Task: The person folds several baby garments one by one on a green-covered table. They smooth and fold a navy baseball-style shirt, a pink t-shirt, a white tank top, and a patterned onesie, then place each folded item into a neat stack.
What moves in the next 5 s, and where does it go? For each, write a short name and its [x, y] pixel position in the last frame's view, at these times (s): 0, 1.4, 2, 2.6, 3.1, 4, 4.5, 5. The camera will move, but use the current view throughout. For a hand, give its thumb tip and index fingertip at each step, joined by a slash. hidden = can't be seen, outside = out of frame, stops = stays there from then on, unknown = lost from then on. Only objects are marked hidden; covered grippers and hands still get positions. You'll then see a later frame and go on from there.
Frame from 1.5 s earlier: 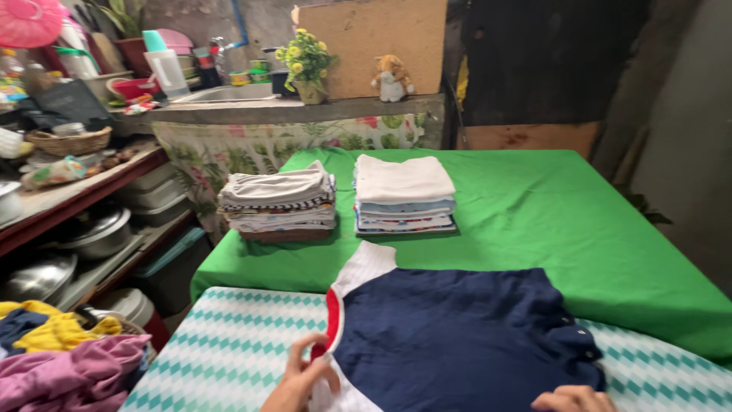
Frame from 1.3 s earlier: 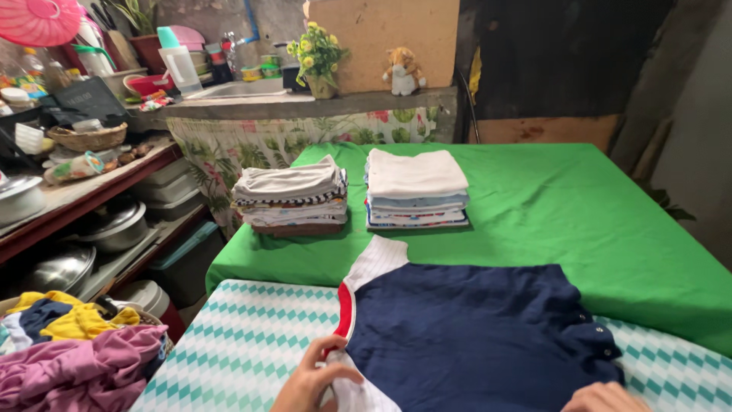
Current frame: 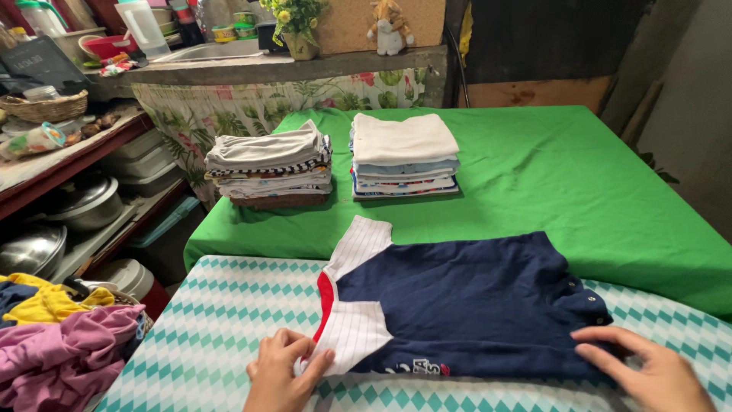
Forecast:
navy baseball-style baby shirt: [452, 303] [449, 306] [465, 321] [458, 309] [463, 314] [454, 323] [458, 328] [461, 331]
left hand: [330, 358]/[317, 356] [391, 384]/[376, 348] [350, 355]/[349, 343] [363, 239]/[361, 229] [363, 249]/[361, 223] [348, 252]/[349, 242] [361, 284]/[351, 279] [389, 304]/[380, 304]
right hand: [587, 356]/[585, 342] [549, 382]/[563, 367] [580, 371]/[583, 357] [532, 259]/[536, 252] [535, 265]/[537, 249] [543, 275]/[545, 263] [534, 278]/[534, 252] [546, 293]/[542, 281]

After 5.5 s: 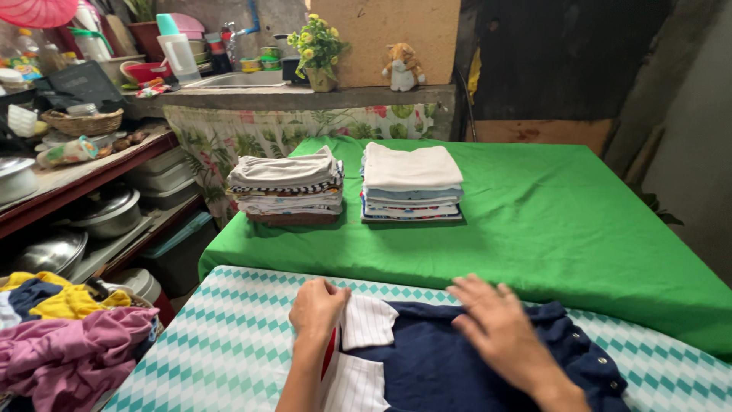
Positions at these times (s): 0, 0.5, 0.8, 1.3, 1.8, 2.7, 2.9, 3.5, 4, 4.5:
navy baseball-style baby shirt: [446, 357] [446, 362] [461, 365] [449, 365] [457, 369] [417, 380] [389, 371] [388, 370] [382, 364] [399, 352]
left hand: [347, 288]/[332, 296] [414, 310]/[397, 281] [442, 332]/[414, 293] outside/[547, 357] outside [395, 371]/[387, 371] [332, 380]/[325, 370] [328, 359]/[318, 351] [350, 323]/[334, 315] [356, 302]/[323, 306]
right hand: [461, 324]/[456, 292] [436, 348]/[436, 299] [515, 358]/[515, 314] [593, 380]/[603, 336] [588, 343]/[606, 319] [406, 272]/[416, 263] [354, 279]/[359, 279] [421, 336]/[416, 329] [372, 371]/[387, 318] [344, 410]/[332, 387]

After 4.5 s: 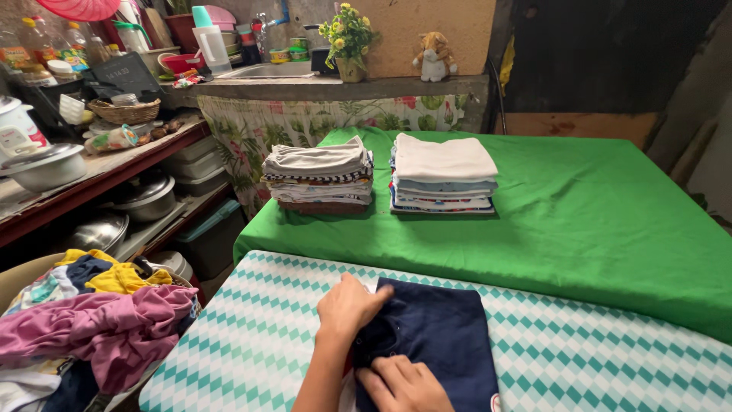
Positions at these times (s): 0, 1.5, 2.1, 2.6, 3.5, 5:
navy baseball-style baby shirt: [429, 338] [493, 353] [489, 347] [496, 352] [496, 345] [497, 230]
left hand: [386, 288]/[353, 291] [443, 336]/[426, 307] [445, 377]/[414, 374] [437, 307]/[427, 322] [427, 304]/[416, 297] [438, 216]/[428, 217]
right hand: [377, 390]/[365, 368] [551, 330]/[551, 320] [549, 366]/[562, 335] [538, 302]/[549, 302] [542, 300]/[546, 288] [568, 228]/[566, 228]

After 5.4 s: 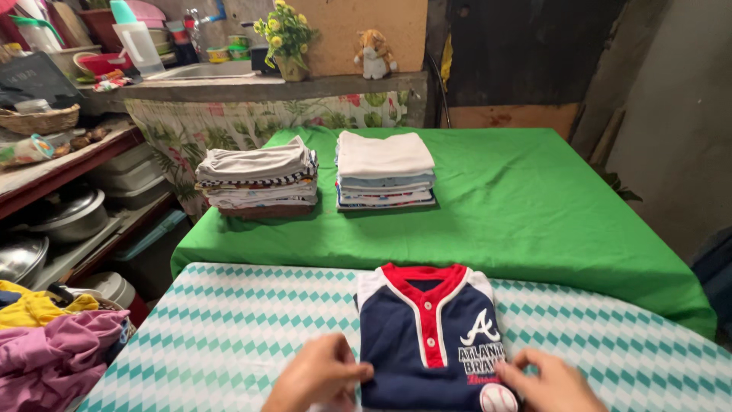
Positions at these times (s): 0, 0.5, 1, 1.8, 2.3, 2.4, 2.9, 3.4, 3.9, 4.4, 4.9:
navy baseball-style baby shirt: [430, 338] [430, 340] [432, 339] [427, 335] [410, 293] [400, 246] [369, 139] [375, 157] [371, 159] [375, 167] [376, 161]
left hand: [367, 365]/[345, 367] [362, 294]/[353, 303] [363, 294]/[352, 284] [399, 352]/[363, 332] [353, 271]/[355, 273] [340, 216]/[344, 226] [337, 136]/[328, 140] [344, 145]/[334, 148] [340, 155]/[320, 151] [370, 151]/[345, 138] [343, 152]/[331, 146]
right hand: [504, 361]/[517, 363] [473, 286]/[487, 292] [481, 277]/[483, 274] [471, 339]/[501, 335] [467, 260]/[464, 260] [452, 208]/[448, 211] [399, 120]/[398, 127] [406, 145]/[413, 141] [406, 148]/[416, 141] [378, 149]/[387, 141] [416, 142]/[417, 138]

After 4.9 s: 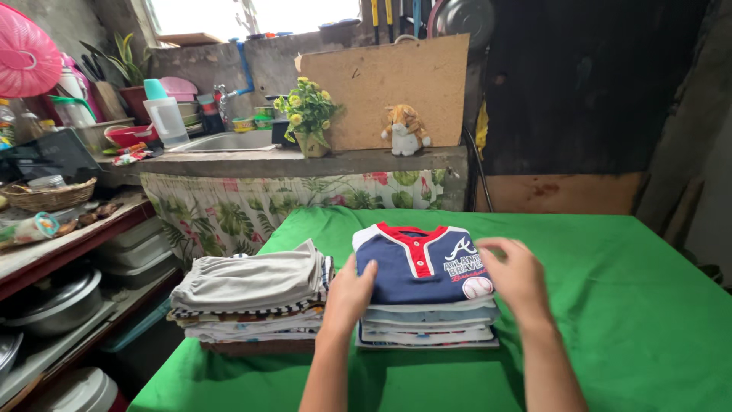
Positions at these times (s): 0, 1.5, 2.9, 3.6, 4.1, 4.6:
left hand: [378, 264]/[360, 249] [394, 253]/[377, 234] [344, 313]/[341, 301] outside outside outside
right hand: [484, 253]/[484, 245] [436, 273]/[442, 256] [470, 280]/[473, 269] outside outside outside

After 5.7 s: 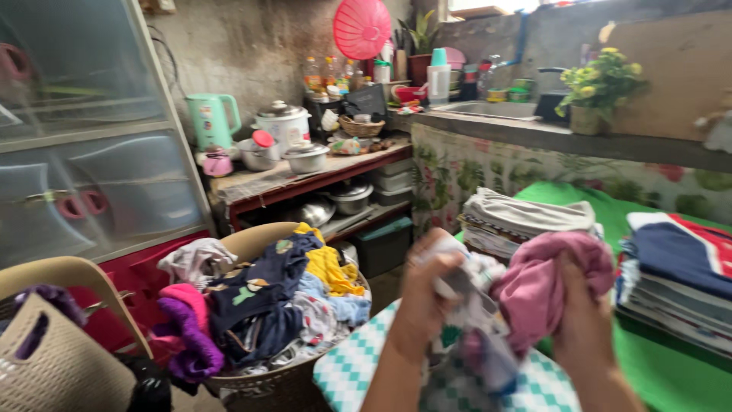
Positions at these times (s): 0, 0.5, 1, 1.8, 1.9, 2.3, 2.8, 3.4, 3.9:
pink t-shirt: [549, 280] [654, 327] outside outside outside outside outside outside outside
bunch of white patterned baby clothes: [471, 315] [473, 358] [481, 360] stops
left hand: [454, 261]/[447, 261] [553, 402]/[513, 325] outside outside/[620, 408] [584, 393]/[564, 396] outside [726, 377]/[676, 373] outside outside
right hand: [566, 265]/[559, 258] [705, 323]/[686, 293] outside outside outside outside outside outside unknown

